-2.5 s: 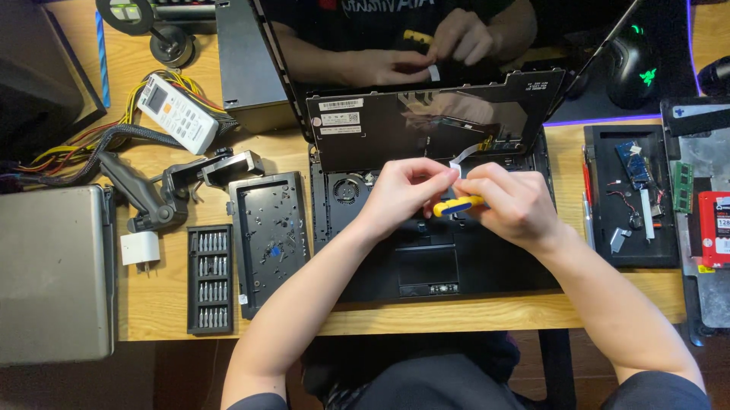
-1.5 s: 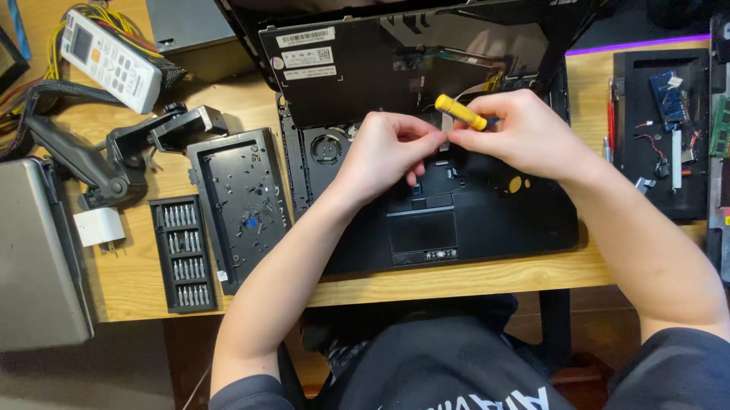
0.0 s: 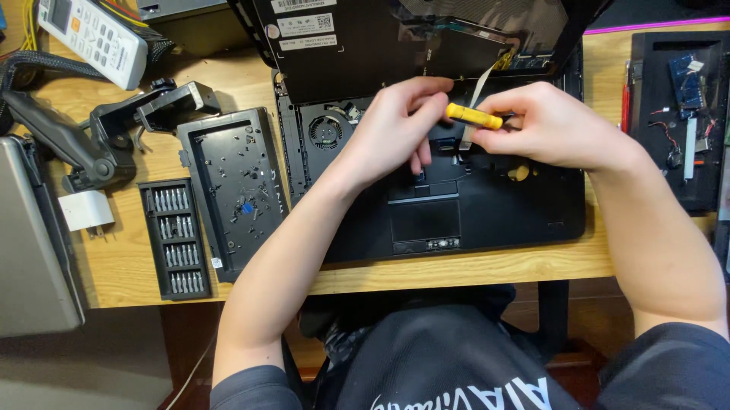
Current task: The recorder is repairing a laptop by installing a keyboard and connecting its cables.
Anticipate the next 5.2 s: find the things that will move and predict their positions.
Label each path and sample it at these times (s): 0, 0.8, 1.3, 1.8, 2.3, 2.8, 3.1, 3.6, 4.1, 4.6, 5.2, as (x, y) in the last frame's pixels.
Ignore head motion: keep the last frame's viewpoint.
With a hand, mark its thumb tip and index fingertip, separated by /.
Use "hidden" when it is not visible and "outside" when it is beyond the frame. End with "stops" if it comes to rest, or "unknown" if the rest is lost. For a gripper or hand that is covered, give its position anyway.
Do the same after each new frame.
black laptop keyboard: (422, 36) (447, 67) (437, 102) (441, 62) (415, 43) (415, 43) (419, 42) (421, 55) (432, 63) stops
yellow and blue screwdriver: (479, 118) (499, 138) (501, 146) (477, 112) (462, 114) (485, 89) outside (629, 9) (638, 19) (642, 26) (640, 28)
white ribbon cable: (477, 96) (486, 118) (493, 164) (459, 127) (463, 92) (459, 102) (461, 94) (461, 97) (449, 112) stops
left hand: (443, 99)/(452, 84) (445, 110)/(460, 92) (443, 109)/(466, 105) (447, 99)/(454, 88) (437, 129)/(450, 87) (449, 127)/(459, 83) (448, 131)/(457, 95) (448, 130)/(450, 116) (441, 127)/(447, 120) (451, 121)/(439, 132) (444, 122)/(448, 116)
right hand: (476, 143)/(473, 132) (495, 165)/(495, 157) (508, 168)/(506, 159) (472, 135)/(474, 118) (459, 138)/(462, 124) (480, 106)/(484, 88) (598, 11)/(630, 7) (593, 31)/(601, 8) (606, 43)/(612, 12) (598, 44)/(613, 21) (605, 52)/(615, 27)

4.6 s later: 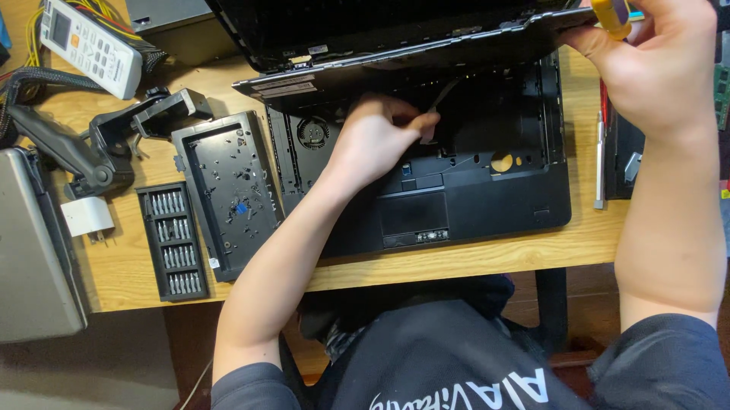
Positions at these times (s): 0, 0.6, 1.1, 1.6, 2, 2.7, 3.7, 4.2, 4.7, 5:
yellow and blue screwdriver: (611, 18) (610, 21) (609, 23) (608, 24) (608, 26) (605, 28) (628, 20) (619, 15) (638, 46) (582, 59)
left hand: (435, 119)/(425, 130) (429, 121)/(433, 115) (427, 123)/(430, 113) (427, 123)/(426, 114) (428, 123)/(426, 116) (428, 129)/(426, 125) (432, 127)/(432, 123) stops
right hand: (572, 38)/(584, 15) (579, 45)/(587, 21) (585, 54)/(592, 29) (581, 47)/(588, 29) (579, 51)/(582, 27) (578, 52)/(584, 32) (573, 49)/(593, 47) (567, 57)/(615, 4) (586, 54)/(611, 27) (538, 50)/(529, 65)

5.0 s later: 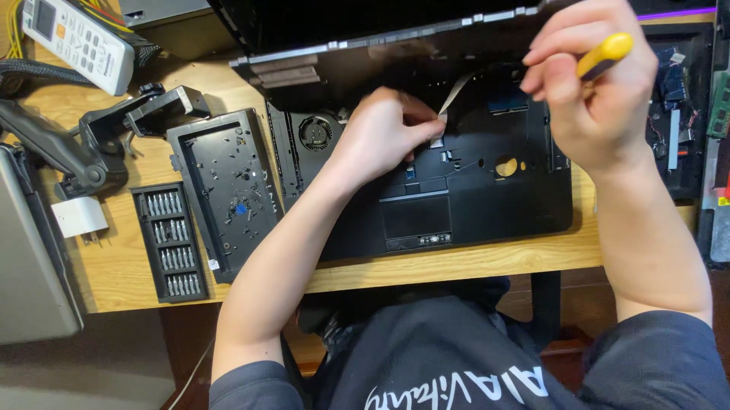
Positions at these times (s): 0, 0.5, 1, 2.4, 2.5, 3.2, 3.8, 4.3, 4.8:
black laptop keyboard: (413, 57) (413, 57) (413, 57) (413, 57) (413, 57) (413, 57) (416, 77) (431, 100) (430, 122)
yellow and blue screwdriver: (600, 59) (587, 46) (515, 147) (514, 162) (514, 162) (693, 24) (616, 54) (642, 51) (626, 88)
white ribbon cable: (448, 100) (450, 97) (452, 97) (451, 97) (451, 97) (450, 100) (441, 108) (445, 125) hidden
left hand: (441, 127)/(439, 122) (442, 124)/(438, 124) (442, 124)/(438, 121) (441, 125)/(437, 123) (441, 126)/(438, 122) (442, 127)/(438, 125) (438, 124)/(438, 123) (448, 135)/(438, 128) (433, 156)/(432, 140)
right hand: (555, 49)/(544, 63) (542, 51)/(522, 70) (473, 148)/(472, 136) (473, 154)/(466, 149) (473, 154)/(466, 149) (661, 19)/(627, 44) (646, 14)/(586, 35) (632, 62)/(588, 77) (604, 109)/(585, 105)

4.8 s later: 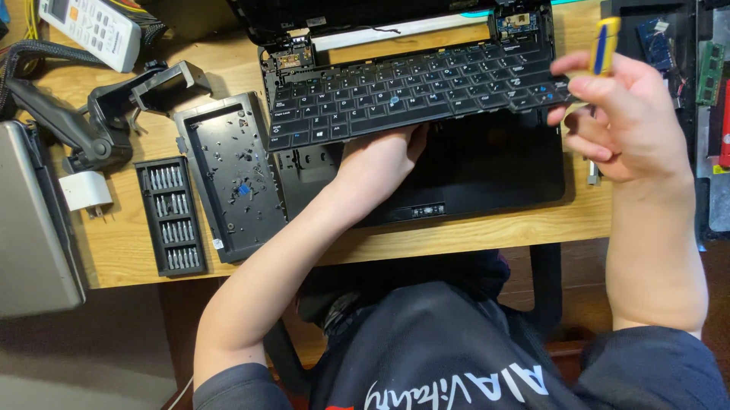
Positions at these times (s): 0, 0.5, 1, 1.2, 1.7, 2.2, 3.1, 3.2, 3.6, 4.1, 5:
black laptop keyboard: (416, 93) (413, 101) (411, 104) (408, 120) (411, 101) (415, 97) (420, 96) (417, 101) stops
yellow and blue screwdriver: (603, 55) (570, 71) (558, 72) (552, 74) (553, 90) (542, 85) (551, 91) (566, 77) (514, 91) (470, 114) (573, 81)
left hand: (422, 132)/(421, 117) (427, 168)/(421, 129) (418, 171)/(408, 150) (412, 204)/(396, 187) (324, 138)/(302, 89) (329, 143)/(302, 81) (333, 147)/(307, 76) (332, 148)/(308, 73) (337, 142)/(324, 93) (390, 149)/(364, 99) (435, 208)/(429, 153)
right hand: (584, 76)/(566, 75) (554, 100)/(540, 63) (549, 99)/(534, 64) (544, 103)/(526, 72) (538, 113)/(537, 72) (527, 114)/(535, 78) (534, 124)/(553, 83) (536, 102)/(559, 80) (507, 100)/(511, 70) (472, 126)/(481, 90) (550, 90)/(566, 61)

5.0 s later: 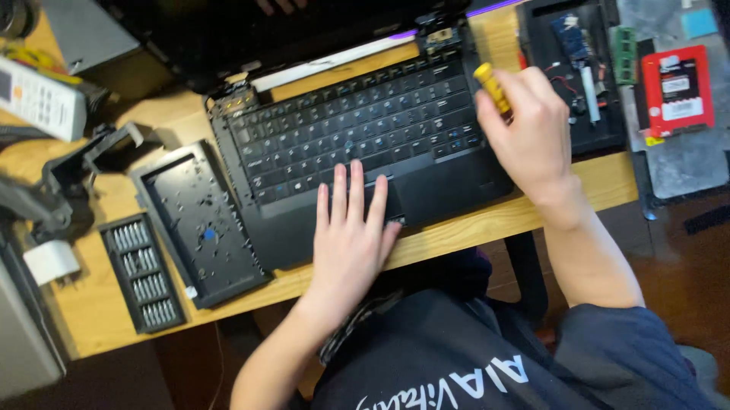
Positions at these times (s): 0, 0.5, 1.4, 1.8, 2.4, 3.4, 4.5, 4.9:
yellow and blue screwdriver: (495, 93) (508, 78) (503, 105) stops
silver precision screwdriver: hidden hidden (556, 161) (547, 162) (530, 170) (351, 299) (330, 260) (326, 258)
left hand: (397, 227)/(380, 177) (417, 230)/(383, 175) (418, 233)/(385, 178) (417, 232)/(383, 177) (413, 236)/(383, 180) (356, 269)/(356, 256) (174, 238)/(163, 237) (177, 227)/(167, 229)
right hand: (475, 104)/(481, 78) (496, 89)/(511, 54) (528, 166)/(542, 153) (537, 161)/(554, 165) (543, 178)/(549, 174) (423, 249)/(422, 235) (400, 216)/(401, 210) (396, 217)/(396, 213)

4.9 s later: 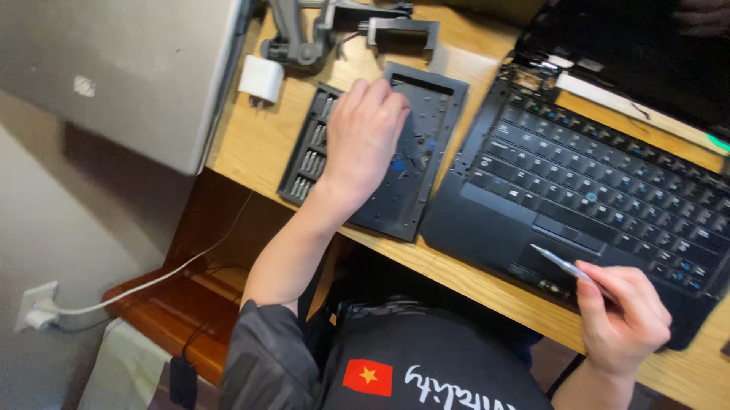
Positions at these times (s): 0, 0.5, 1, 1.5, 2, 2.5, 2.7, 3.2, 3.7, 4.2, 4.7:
silver precision screwdriver: (573, 271) (583, 276) (600, 266) (602, 272) (600, 270) (601, 267) (607, 271) (595, 271) (604, 271) (599, 279) (600, 280)
tiny screw: hidden (543, 198) (555, 228) (555, 232) (551, 234) (558, 232) (558, 234) (556, 243) (558, 239) (563, 249) (565, 251)
left hand: (408, 116)/(403, 110) (531, 204)/(538, 215) (545, 225)/(556, 231) (548, 223)/(557, 228) (549, 225)/(556, 229) (549, 227)/(557, 229) (550, 231)/(558, 233) (551, 240)/(556, 240) (548, 235)/(556, 230) (557, 247)/(562, 242) (559, 249)/(568, 241)
right hand: (583, 269)/(589, 267) (595, 285)/(613, 271) (615, 280)/(639, 273) (611, 288)/(632, 276) (613, 289)/(631, 278) (614, 286)/(631, 275) (619, 286)/(639, 276) (608, 293)/(619, 277) (605, 292)/(625, 278) (598, 295)/(612, 282) (600, 296)/(616, 281)

